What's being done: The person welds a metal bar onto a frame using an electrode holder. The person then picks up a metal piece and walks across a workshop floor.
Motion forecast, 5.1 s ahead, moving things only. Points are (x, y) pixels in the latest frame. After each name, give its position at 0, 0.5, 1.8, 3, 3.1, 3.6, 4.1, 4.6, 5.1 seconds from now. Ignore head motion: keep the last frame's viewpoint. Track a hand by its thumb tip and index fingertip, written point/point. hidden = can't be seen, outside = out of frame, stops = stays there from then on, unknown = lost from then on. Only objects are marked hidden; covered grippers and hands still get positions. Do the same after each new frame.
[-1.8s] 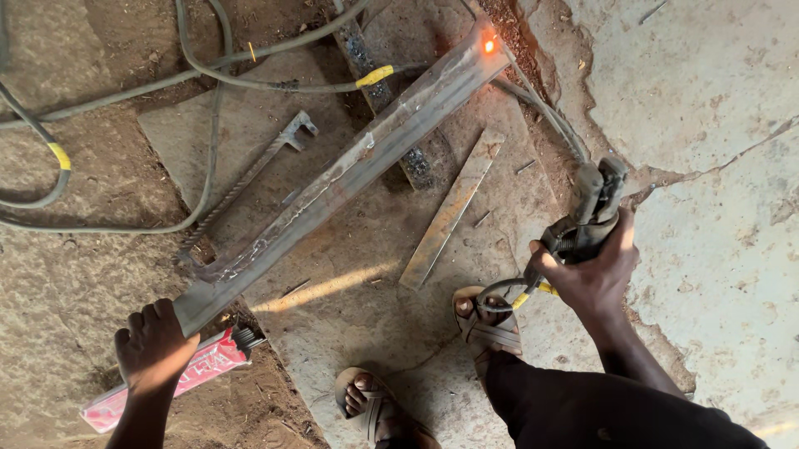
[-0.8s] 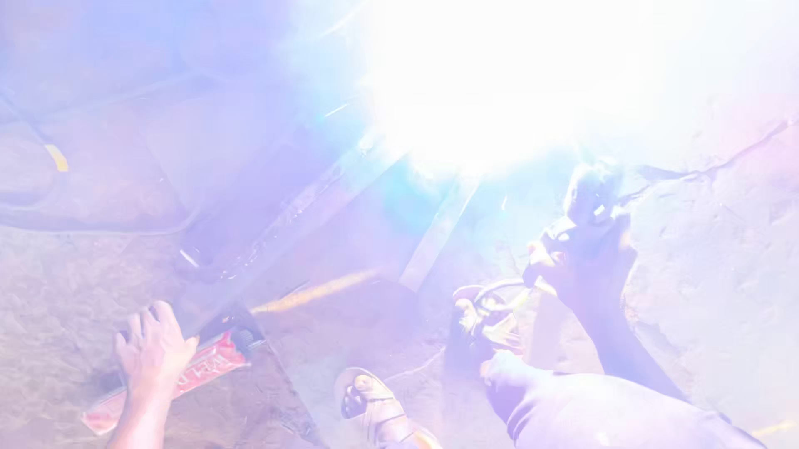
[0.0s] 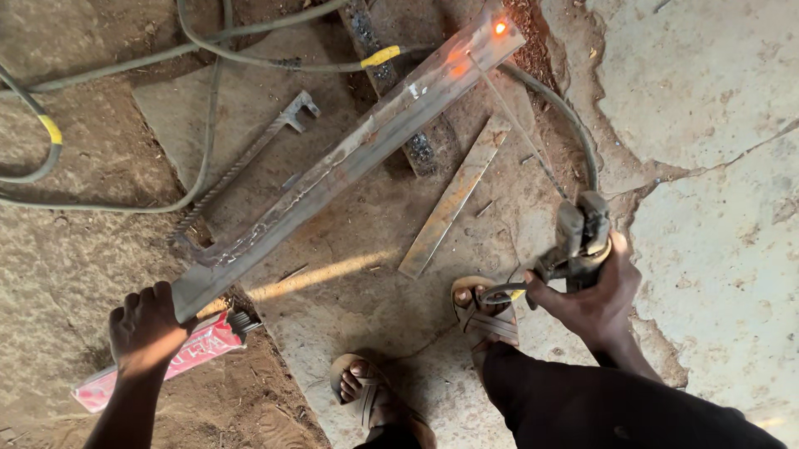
electrode holder with welding rod: (579, 243) (562, 243) (554, 235) (558, 239) (555, 236) (554, 231) (554, 230) (533, 253) (533, 252)
right hand: (527, 275)/(584, 230) (518, 273)/(575, 228) (515, 269)/(565, 223) (507, 264)/(556, 217) (511, 266)/(558, 218) (514, 264)/(559, 219) (516, 264)/(562, 220) (507, 291)/(549, 231) (502, 288)/(542, 234)

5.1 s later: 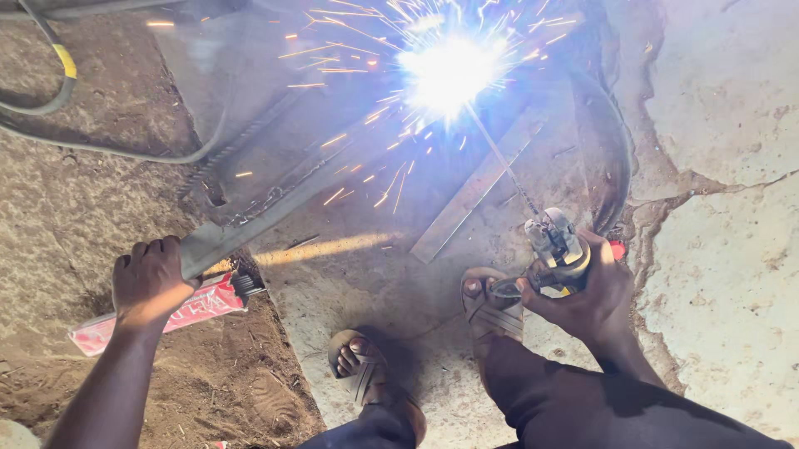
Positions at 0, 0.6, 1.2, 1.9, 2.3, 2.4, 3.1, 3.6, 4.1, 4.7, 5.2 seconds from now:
electrode holder with welding rod: (558, 249) (561, 248) (556, 246) (553, 245) (549, 244) (549, 244) (540, 261) (508, 263) stops
right hand: (520, 282)/(571, 232) (522, 280)/(575, 229) (518, 278)/(569, 225) (519, 277)/(567, 228) (516, 277)/(567, 225) (516, 277)/(562, 227) (511, 292)/(554, 238) (487, 293)/(522, 241) (492, 289)/(526, 239) (491, 290)/(523, 238) (490, 285)/(520, 237)

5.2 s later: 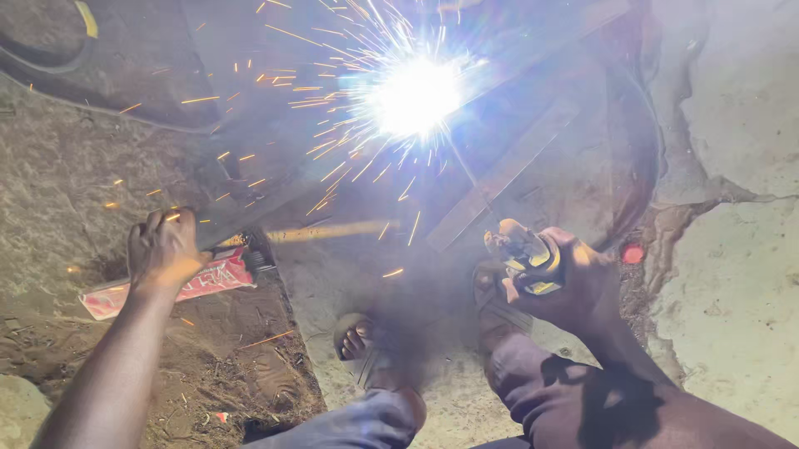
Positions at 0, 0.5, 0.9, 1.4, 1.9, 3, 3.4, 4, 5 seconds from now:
electrode holder with welding rod: (526, 256) (521, 254) (521, 252) (522, 265) (498, 265) (495, 258) (494, 257) (494, 255) (493, 249)
long steel bar with welded strip: (401, 121) (401, 121) (401, 119) (405, 117) (411, 108) stops
right hand: (507, 280)/(543, 233) (502, 280)/(542, 230) (503, 278)/(540, 227) (508, 283)/(537, 237) (488, 287)/(506, 237) (488, 281)/(510, 233) (487, 279)/(509, 232) (486, 275)/(510, 230) (486, 271)/(511, 227)

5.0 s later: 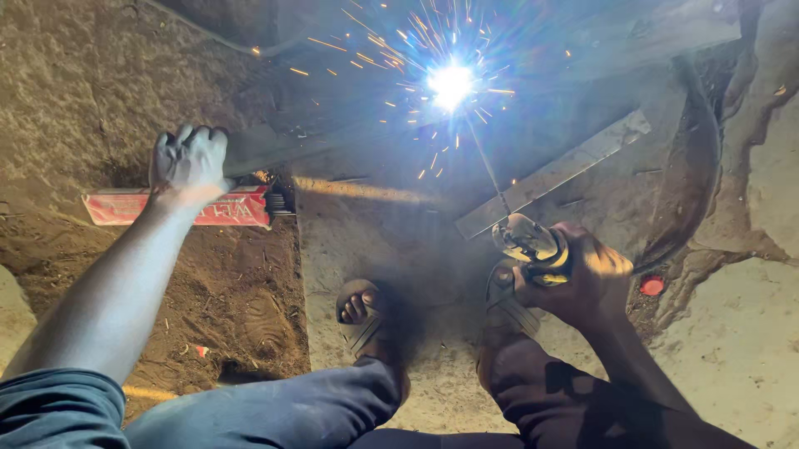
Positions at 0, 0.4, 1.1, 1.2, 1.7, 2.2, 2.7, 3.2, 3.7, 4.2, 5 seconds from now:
electrode holder with welding rod: (533, 246) (533, 244) (534, 242) (541, 245) (504, 256) (469, 259) (470, 252) (466, 249) stops
left hand: (232, 188)/(210, 139) (235, 183)/(214, 145) (241, 179)/(214, 138) (239, 178)/(219, 138) (239, 183)/(219, 140) (241, 183)/(226, 138) (240, 181)/(226, 136) (236, 183)/(216, 148) (237, 180)/(225, 133) (236, 183)/(228, 143) (235, 182)/(219, 151)
right hand: (519, 266)/(559, 228) (516, 268)/(558, 226) (519, 263)/(559, 226) (521, 264)/(564, 229) (487, 287)/(517, 233) (463, 288)/(486, 238) (463, 280)/(490, 231) (463, 275)/(487, 231) stops

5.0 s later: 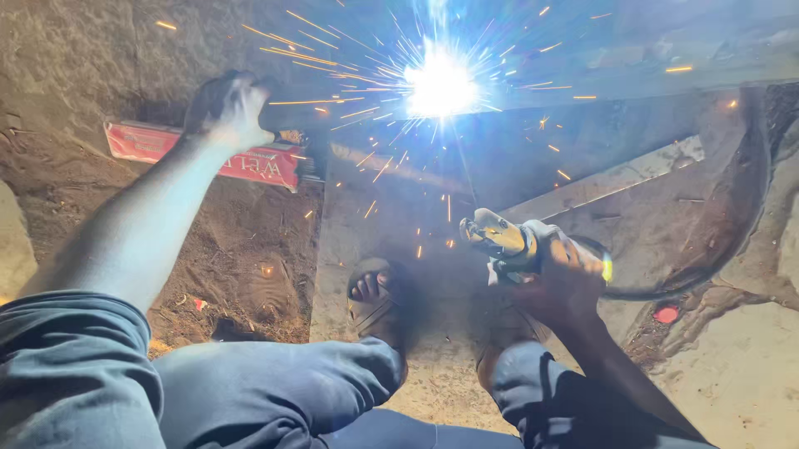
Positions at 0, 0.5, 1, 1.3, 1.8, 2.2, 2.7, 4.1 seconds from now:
electrode holder with welding rod: (502, 241) (498, 238) (496, 236) (493, 235) (492, 235) (489, 235) (496, 245) (604, 313)
long steel bar with welded strip: (528, 76) (529, 77) (528, 77) (529, 76) (530, 77) (529, 78) (531, 75) (583, 108)
left hand: (268, 136)/(258, 102) (272, 137)/(263, 94) (275, 134)/(270, 96) (273, 137)/(259, 98) (270, 136)/(260, 104) (281, 132)/(284, 79) (278, 138)/(272, 93) (388, 194)/(376, 152)
right hand: (493, 266)/(528, 226) (490, 263)/(524, 222) (489, 265)/(523, 221) (490, 264)/(521, 220) (488, 261)/(518, 218) (488, 260)/(517, 219) (488, 264)/(522, 229) (583, 349)/(615, 285)

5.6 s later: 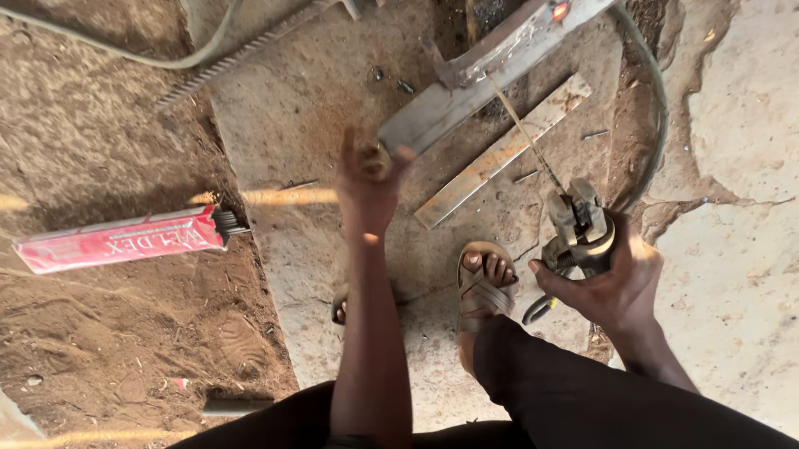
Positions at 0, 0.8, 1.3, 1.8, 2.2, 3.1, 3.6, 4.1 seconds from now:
electrode holder with welding rod: (579, 229) (550, 235) (541, 238) (545, 241) (549, 240) (572, 218) (574, 220) (562, 224)
long steel bar with welded strip: (549, 25) (532, 39) (534, 39) (531, 37) (534, 40) (541, 32) stops
left hand: (407, 154)/(364, 133) (393, 127)/(399, 151) (392, 126)/(398, 145) (391, 126)/(399, 144) (392, 126)/(398, 154) (394, 126)/(395, 159) (393, 126)/(393, 155) (395, 123)/(392, 147)
right hand: (540, 266)/(593, 209) (516, 261)/(559, 212) (511, 262)/(552, 217) (508, 261)/(554, 219) (511, 259)/(557, 217) (526, 244)/(570, 210) (527, 247)/(569, 214) (515, 255)/(557, 224)

